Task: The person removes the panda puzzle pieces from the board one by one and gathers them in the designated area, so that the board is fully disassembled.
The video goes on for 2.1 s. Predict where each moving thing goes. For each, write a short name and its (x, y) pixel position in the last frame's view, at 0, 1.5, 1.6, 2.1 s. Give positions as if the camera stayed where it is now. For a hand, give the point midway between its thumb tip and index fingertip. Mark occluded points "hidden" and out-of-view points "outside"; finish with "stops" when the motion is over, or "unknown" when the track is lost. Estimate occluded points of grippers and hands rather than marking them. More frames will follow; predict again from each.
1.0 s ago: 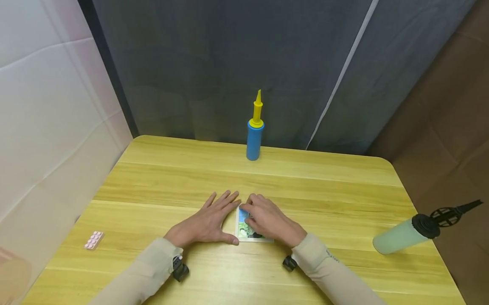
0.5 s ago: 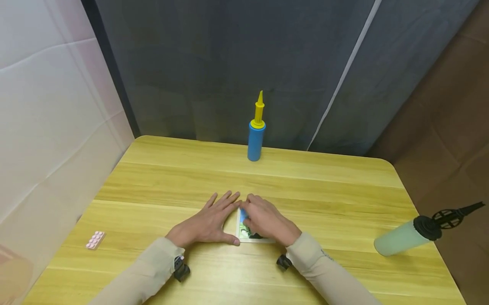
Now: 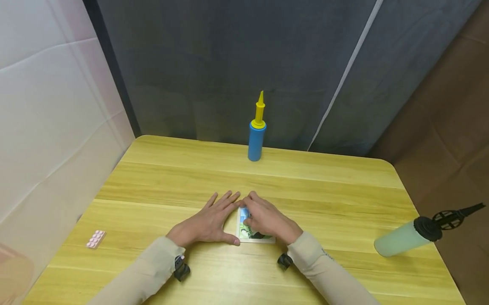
blue sky corner puzzle piece: (244, 212) (251, 207) (255, 203) (277, 189)
right hand: (232, 212) (239, 202) (243, 199) (265, 185)

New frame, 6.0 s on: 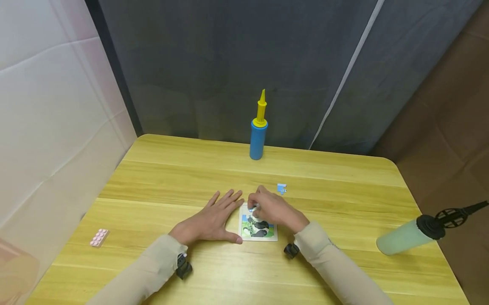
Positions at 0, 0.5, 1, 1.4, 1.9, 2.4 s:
panda forehead puzzle piece: (255, 209) (255, 209) (256, 208) (256, 209) (264, 202) (289, 187)
right hand: (241, 212) (241, 209) (242, 208) (243, 209) (251, 200) (275, 184)

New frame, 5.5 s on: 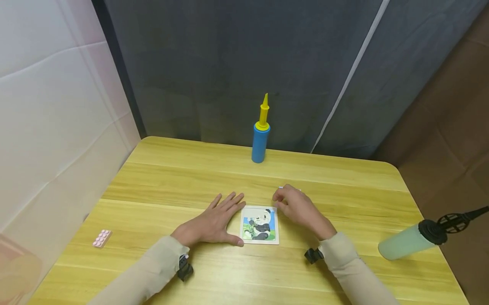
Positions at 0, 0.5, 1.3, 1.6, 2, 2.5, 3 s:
panda ear and sky corner puzzle piece: (270, 213) (270, 213) (269, 214) (270, 213) (269, 212) (272, 206) (304, 185)

